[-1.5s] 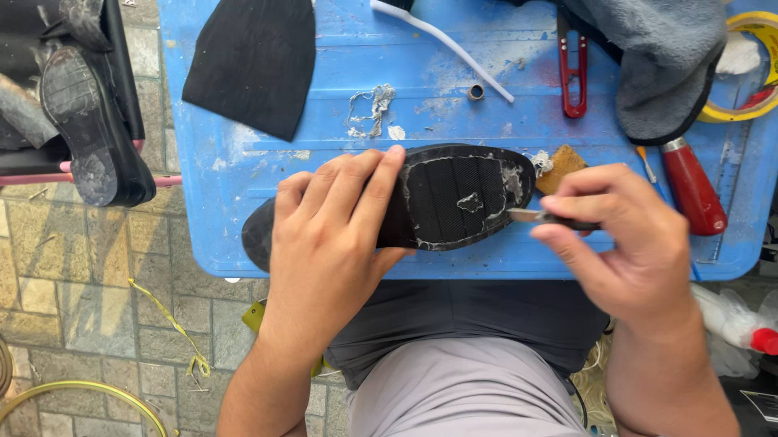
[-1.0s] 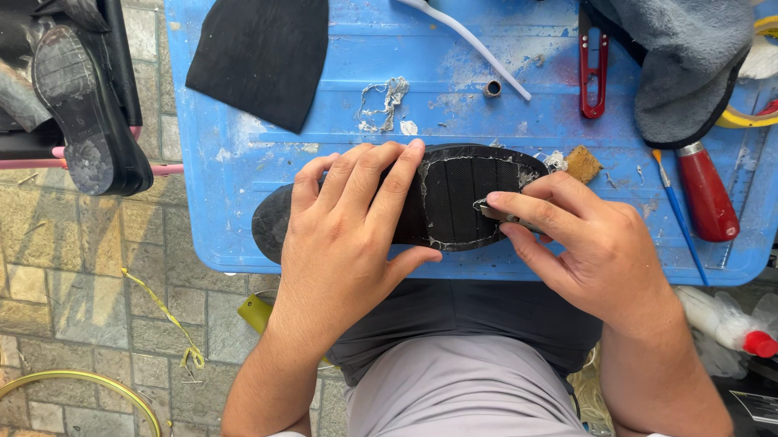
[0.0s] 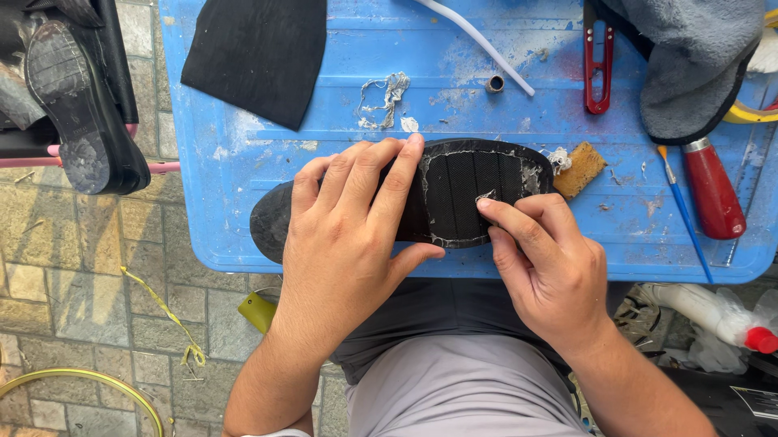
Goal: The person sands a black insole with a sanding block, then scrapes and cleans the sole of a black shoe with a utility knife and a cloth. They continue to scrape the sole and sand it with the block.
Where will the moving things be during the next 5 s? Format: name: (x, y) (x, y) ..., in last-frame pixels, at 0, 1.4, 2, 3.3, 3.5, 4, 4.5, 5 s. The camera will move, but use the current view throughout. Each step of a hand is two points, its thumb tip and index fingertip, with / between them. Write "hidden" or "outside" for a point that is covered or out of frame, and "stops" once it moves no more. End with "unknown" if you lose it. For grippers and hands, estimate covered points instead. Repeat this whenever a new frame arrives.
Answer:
black shoe: (404, 200) (413, 204) (411, 204) (415, 188) (412, 188) (406, 184) (405, 185) (401, 180)
red and black utility knife: (525, 240) (546, 220) (571, 213) (593, 221) (595, 222) (585, 221) (589, 213) (608, 214)
left hand: (440, 257)/(416, 134) (505, 199)/(497, 183) (498, 204)/(499, 202) (470, 251)/(462, 127) (448, 237)/(453, 118) (444, 233)/(443, 111) (443, 239)/(440, 112) (548, 188)/(533, 156)
right hand: (491, 228)/(484, 199) (489, 203)/(503, 204) (534, 206)/(534, 209) (591, 210)/(597, 191) (558, 218)/(561, 204) (537, 211)/(546, 197) (533, 201)/(530, 167) (551, 194)/(548, 169)

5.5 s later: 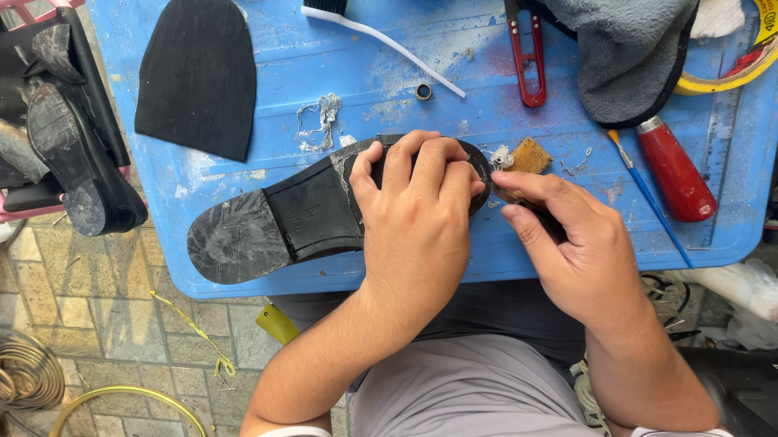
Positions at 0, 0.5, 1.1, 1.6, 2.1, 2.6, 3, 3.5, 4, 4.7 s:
black shoe: (340, 206) (344, 216) (346, 214) (346, 214) (349, 219) (345, 216) (344, 210) (344, 212) (343, 217) (351, 222)
red and black utility knife: (550, 221) (590, 211) (598, 218) stops
left hand: (475, 181)/(463, 175) (470, 186)/(456, 183) (470, 182)/(473, 169) (484, 206)/(479, 180) (474, 204)/(463, 198) (473, 210)/(459, 206) (480, 204)/(460, 204) (481, 210)/(465, 190) (473, 193)/(465, 177) (466, 181)/(455, 179)
right hand: (507, 212)/(502, 177) (517, 207)/(520, 180) (478, 184)/(490, 185) (502, 185)/(512, 188) (511, 191)/(524, 191) (466, 208)/(470, 164) (458, 210)/(482, 198) (476, 176)/(476, 171) (478, 168)/(487, 175) (468, 192)/(472, 176)

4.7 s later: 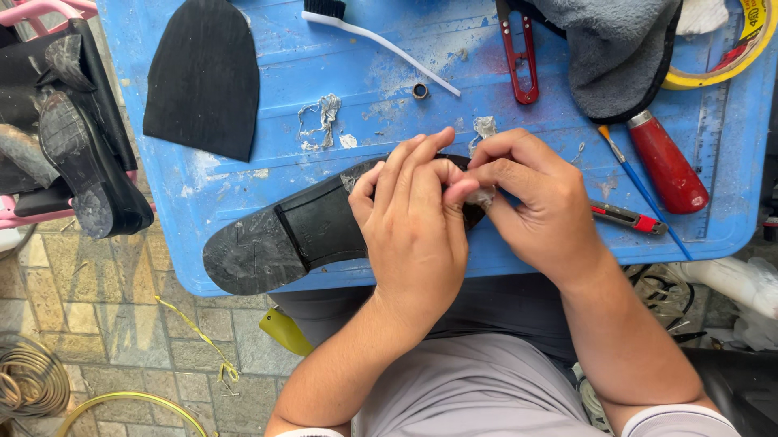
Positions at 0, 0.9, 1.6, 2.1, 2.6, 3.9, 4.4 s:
left hand: (461, 176)/(451, 174) (452, 170)/(452, 164) (475, 185)/(466, 160) (453, 172)/(453, 167) (459, 176)/(452, 162) (451, 192)/(460, 161) (445, 208)/(458, 173)
right hand: (464, 187)/(468, 172) (472, 184)/(478, 146) (490, 157)/(491, 159) (473, 175)/(483, 150) (472, 174)/(468, 164) (506, 199)/(495, 185) (538, 207)/(538, 198)

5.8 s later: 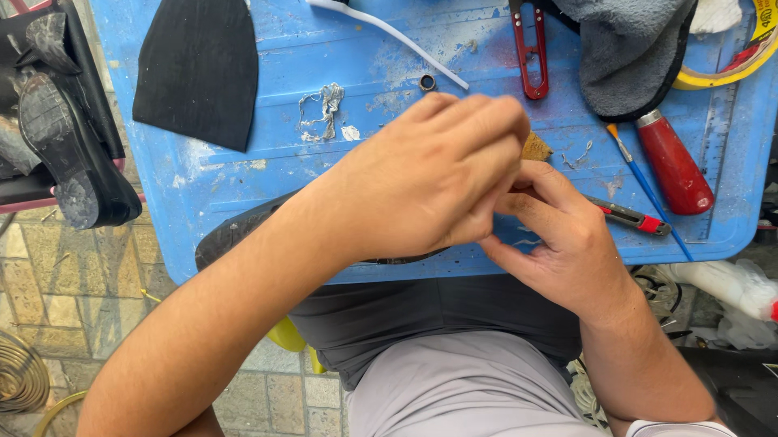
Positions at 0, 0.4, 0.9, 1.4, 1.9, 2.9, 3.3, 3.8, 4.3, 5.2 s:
left hand: (495, 203)/(495, 162) (425, 274)/(421, 157) (415, 264)/(419, 167) (413, 267)/(419, 169) (453, 256)/(453, 225) (455, 254)/(453, 225) (460, 243)/(451, 240) (453, 246)/(453, 247) (458, 256)/(452, 250) (391, 338)/(378, 326)
right hand: (480, 232)/(488, 200) (474, 234)/(457, 214) (459, 242)/(453, 225) (462, 237)/(458, 218) (453, 240)/(476, 233) (472, 226)/(476, 227) (473, 228)/(487, 231) (492, 243)/(497, 241) (522, 238)/(530, 231) (488, 253)/(487, 237)

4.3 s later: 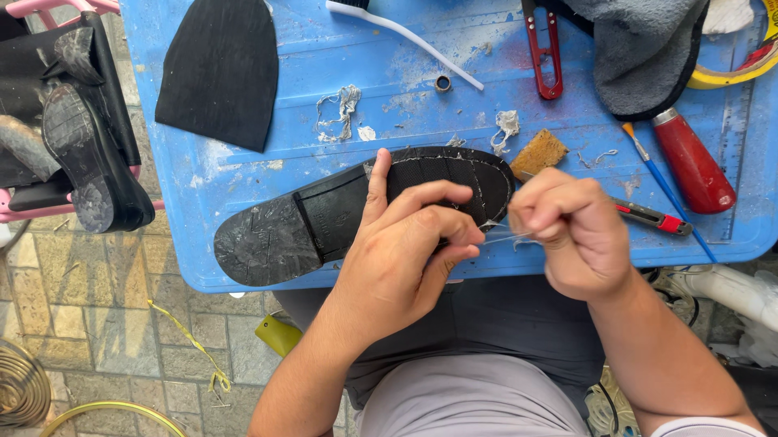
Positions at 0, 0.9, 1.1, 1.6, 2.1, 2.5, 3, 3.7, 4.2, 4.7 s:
black shoe: (365, 214) (363, 216) (372, 214) (351, 209) (347, 218) (342, 218) (334, 221) (343, 233) (342, 236) (350, 229)
red and black utility knife: (626, 210) (626, 210) (626, 210) (604, 201) (487, 202) (457, 181) (458, 175) (453, 195) (420, 177) (418, 177)
left hand: (471, 242)/(465, 234) (405, 316)/(391, 307) (387, 286)/(339, 291) (384, 260)/(347, 172) (388, 263)/(335, 169) (385, 264)/(334, 170) (388, 263)/(330, 175) (371, 202)/(357, 194) (362, 199)/(350, 195) (379, 205)/(354, 176)
right hand: (534, 226)/(542, 219) (499, 243)/(499, 226) (491, 239)/(491, 218) (588, 213)/(596, 186) (457, 221)/(446, 189) (429, 199)/(417, 166) (441, 198)/(382, 175) (429, 202)/(407, 150) (367, 187)/(358, 166) (389, 147)/(388, 148)

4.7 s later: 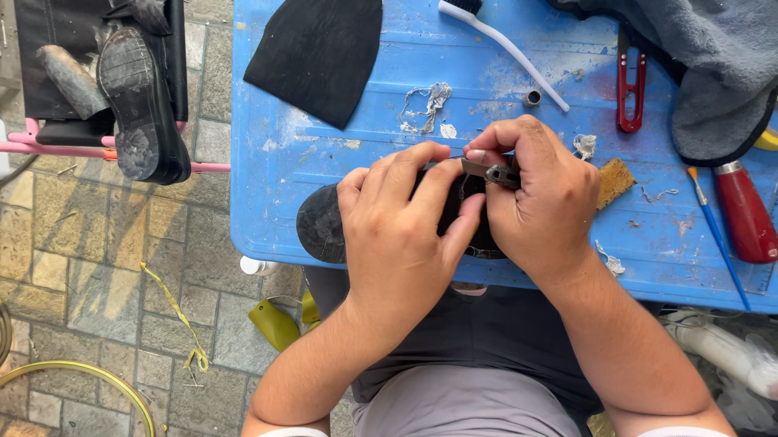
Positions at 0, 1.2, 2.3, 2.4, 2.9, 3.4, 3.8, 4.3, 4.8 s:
red and black utility knife: (507, 177) (557, 198) (545, 178) (543, 180) (559, 185) (568, 245) (575, 263) (575, 252) (570, 225)
left hand: (470, 196)/(455, 163) (423, 168)/(423, 164) (435, 165)/(435, 153) (436, 177)/(446, 165) (461, 198)/(457, 191) (462, 178)/(451, 167) stops
right hand: (480, 145)/(485, 145) (502, 211)/(506, 177) (493, 200)/(462, 184) (492, 201)/(463, 185) (507, 206)/(488, 189) (507, 262)/(497, 241) (501, 262)/(493, 234) (499, 257)/(483, 235) (476, 239)/(484, 234)

